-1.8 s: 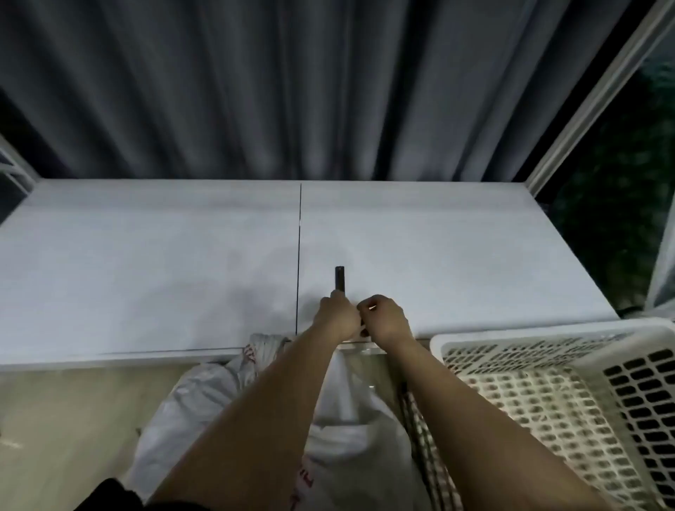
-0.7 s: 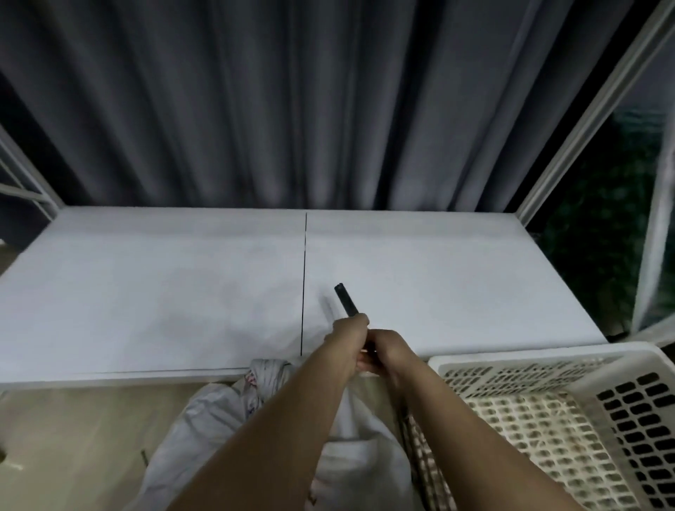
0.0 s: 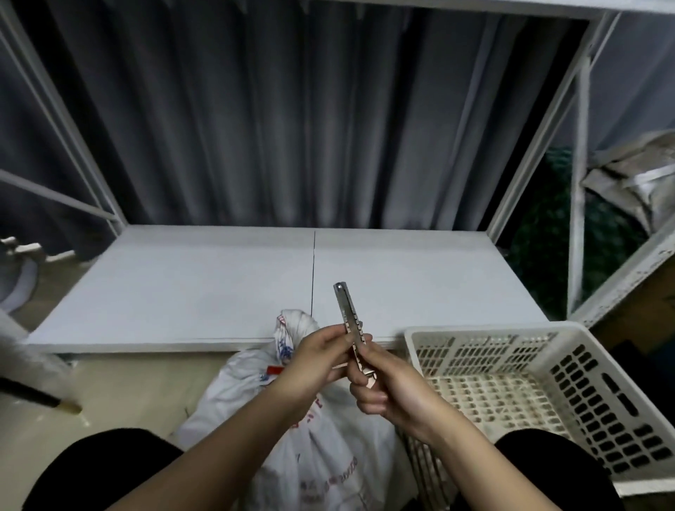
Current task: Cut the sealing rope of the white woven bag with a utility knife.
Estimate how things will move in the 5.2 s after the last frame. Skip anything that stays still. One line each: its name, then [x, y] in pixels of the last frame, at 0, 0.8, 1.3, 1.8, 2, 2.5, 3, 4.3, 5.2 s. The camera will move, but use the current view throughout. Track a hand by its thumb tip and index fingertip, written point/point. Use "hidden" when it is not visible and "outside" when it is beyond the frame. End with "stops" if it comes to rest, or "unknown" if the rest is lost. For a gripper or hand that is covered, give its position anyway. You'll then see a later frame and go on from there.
metal utility knife: [354, 332] [329, 346] [333, 349] [329, 352] stops
left hand: [354, 339]/[367, 340] [318, 329]/[337, 322] [321, 336]/[338, 323] [321, 340]/[340, 333] [321, 343]/[340, 337] [325, 350]/[340, 346] [322, 348]/[342, 342] [321, 345]/[340, 338] [328, 356]/[346, 351]
right hand: [356, 343]/[351, 353] [340, 356]/[318, 368] [346, 346]/[329, 374] [340, 362]/[328, 385] [338, 361]/[330, 389] [344, 358]/[340, 392] [340, 362]/[323, 381] [344, 359]/[319, 368] [338, 360]/[323, 385]

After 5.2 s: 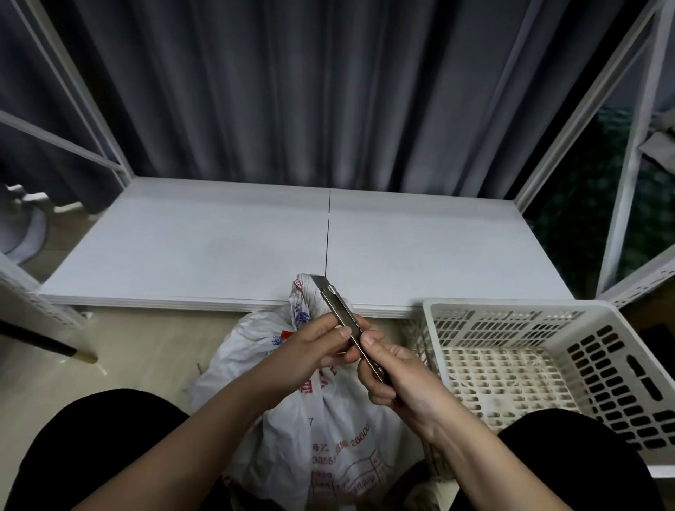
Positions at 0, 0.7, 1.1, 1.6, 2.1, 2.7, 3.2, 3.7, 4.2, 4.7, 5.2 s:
metal utility knife: [353, 329] [357, 328] [361, 322] [359, 317] [359, 320] [382, 362] [369, 368] [368, 323] [359, 328] [341, 342] [347, 396]
left hand: [352, 328]/[372, 324] [370, 368]/[369, 332] [373, 358]/[370, 350] [369, 346]/[367, 344] [337, 320]/[348, 293] [298, 336]/[288, 319] [336, 323]/[287, 308] [316, 315]/[320, 311] [322, 321]/[310, 307] [303, 314]/[315, 321] [296, 313]/[309, 321]
right hand: [363, 333]/[345, 358] [357, 328]/[332, 342] [364, 325]/[350, 357] [366, 318]/[338, 350] [355, 327]/[352, 331] [377, 351]/[364, 372] [366, 357]/[353, 377] [343, 336]/[351, 335] [323, 348]/[341, 340] [330, 351]/[326, 349] [339, 388]/[341, 403]

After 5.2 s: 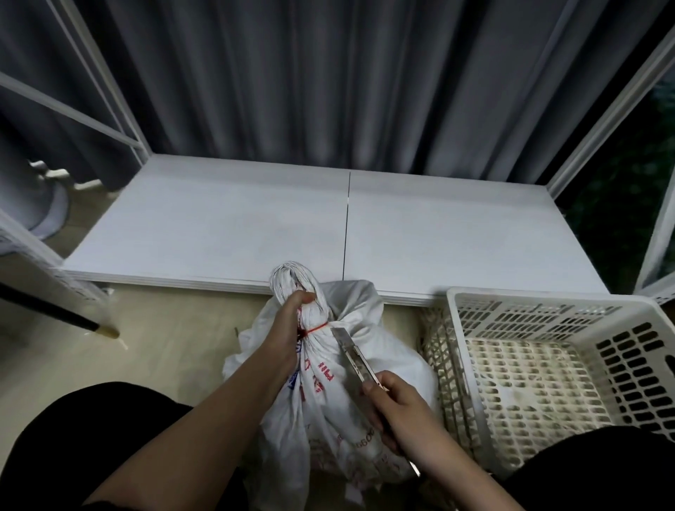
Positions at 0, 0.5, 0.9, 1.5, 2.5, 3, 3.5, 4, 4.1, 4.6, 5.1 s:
metal utility knife: [371, 388] [371, 393] [369, 392] [364, 397] [361, 400] [357, 400] [364, 386] stops
left hand: [317, 299]/[331, 307] [320, 300]/[333, 304] [321, 299]/[333, 300] [320, 307]/[329, 307] [324, 308]/[342, 317] [320, 307]/[336, 313] [321, 307]/[331, 311] [320, 300]/[337, 312] [321, 300]/[336, 313] [336, 305]/[341, 308] [325, 308]/[342, 321]
right hand: [362, 379]/[365, 395] [360, 381]/[356, 397] [361, 380]/[358, 397] [355, 384]/[350, 400] [347, 380]/[348, 397] [337, 395]/[337, 407] [351, 373]/[357, 358] [348, 369]/[342, 358] [348, 370]/[340, 362] [354, 369]/[357, 355] [348, 375]/[337, 373]

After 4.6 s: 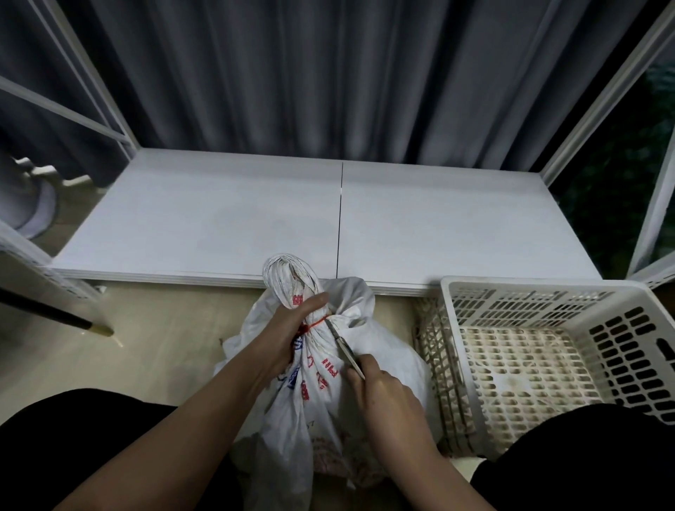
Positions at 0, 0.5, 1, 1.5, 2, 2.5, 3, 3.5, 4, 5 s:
metal utility knife: [360, 374] [358, 377] [356, 381] [353, 385] [365, 375] [374, 386] [368, 389] stops
left hand: [328, 297]/[333, 300] [317, 300]/[335, 312] [316, 303]/[331, 312] [317, 309]/[328, 315] [318, 307]/[329, 313] [316, 308]/[327, 309] [319, 305]/[334, 314] [329, 310]/[334, 308] [324, 308]/[339, 307] [329, 309]/[345, 315]
right hand: [347, 360]/[350, 346] [341, 367]/[330, 365] [343, 373]/[333, 387] [343, 380]/[330, 395] [354, 369]/[348, 387] [357, 373]/[358, 365] [347, 370]/[342, 371] [350, 367]/[350, 359] [346, 379]/[343, 374] [345, 378]/[337, 378]

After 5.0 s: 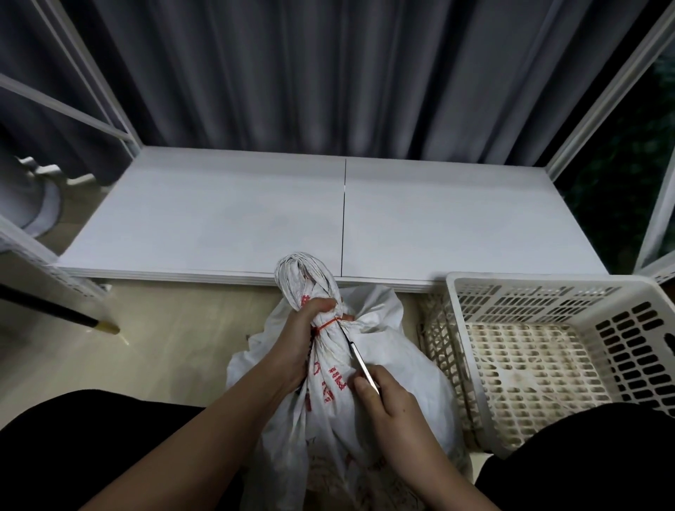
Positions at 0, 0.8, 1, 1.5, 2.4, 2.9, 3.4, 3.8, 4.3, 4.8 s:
metal utility knife: [372, 384] [362, 388] [361, 391] [361, 392] [380, 314] [386, 281] [396, 261] [388, 265] [441, 279] [377, 357]
white woven bag tied with red rope: [335, 394] [327, 398] [327, 400] [325, 400] [335, 395] [329, 367] [331, 335] [328, 332] [332, 336] [330, 342]
left hand: [336, 305]/[351, 311] [332, 313]/[338, 312] [331, 316]/[337, 312] [332, 319]/[335, 313] [347, 283]/[357, 294] [375, 283]/[339, 261] [355, 236]/[363, 247] [345, 217]/[360, 235] [346, 220]/[360, 236] [347, 223]/[354, 228]
right hand: [354, 375]/[345, 374] [350, 387]/[350, 405] [350, 391]/[353, 411] [354, 395]/[356, 415] [333, 343]/[355, 315] [333, 303]/[368, 279] [354, 259]/[371, 270] [342, 272]/[367, 268] [439, 293]/[411, 289] [372, 331]/[353, 371]

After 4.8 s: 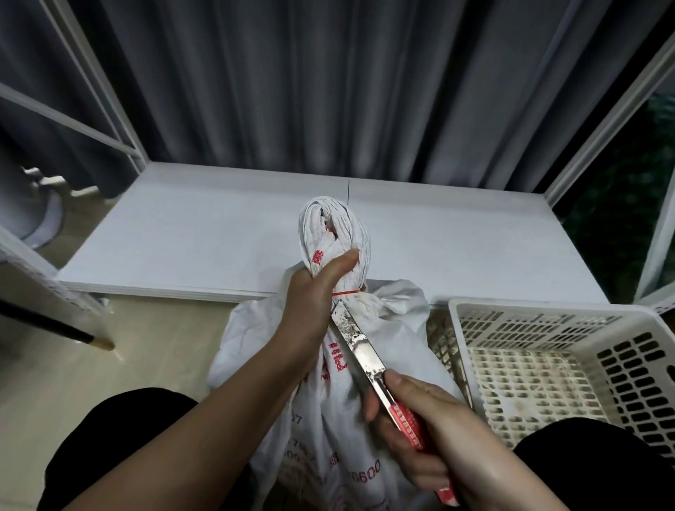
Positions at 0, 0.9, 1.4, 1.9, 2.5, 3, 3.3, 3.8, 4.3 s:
metal utility knife: [386, 395] [406, 364] [407, 377] [381, 376] [384, 368] [377, 377] [378, 378] [380, 378] [378, 356]
white woven bag tied with red rope: [335, 374] [339, 378] [337, 380] [339, 382] [346, 382] [341, 385] [342, 387] [342, 390] [336, 393]
left hand: [356, 254]/[362, 258] [357, 254]/[362, 255] [359, 255]/[360, 257] [359, 257]/[362, 265] [367, 277]/[377, 283] [357, 281]/[367, 286] [361, 280]/[373, 291] [364, 276]/[371, 292] [361, 265]/[369, 287]
right hand: [381, 367]/[361, 409] [401, 362]/[388, 372] [391, 376]/[384, 358] [366, 375]/[359, 363] [377, 377]/[369, 352] [364, 381]/[359, 359] [365, 376]/[364, 358] [374, 377]/[365, 391] [370, 352]/[370, 386]

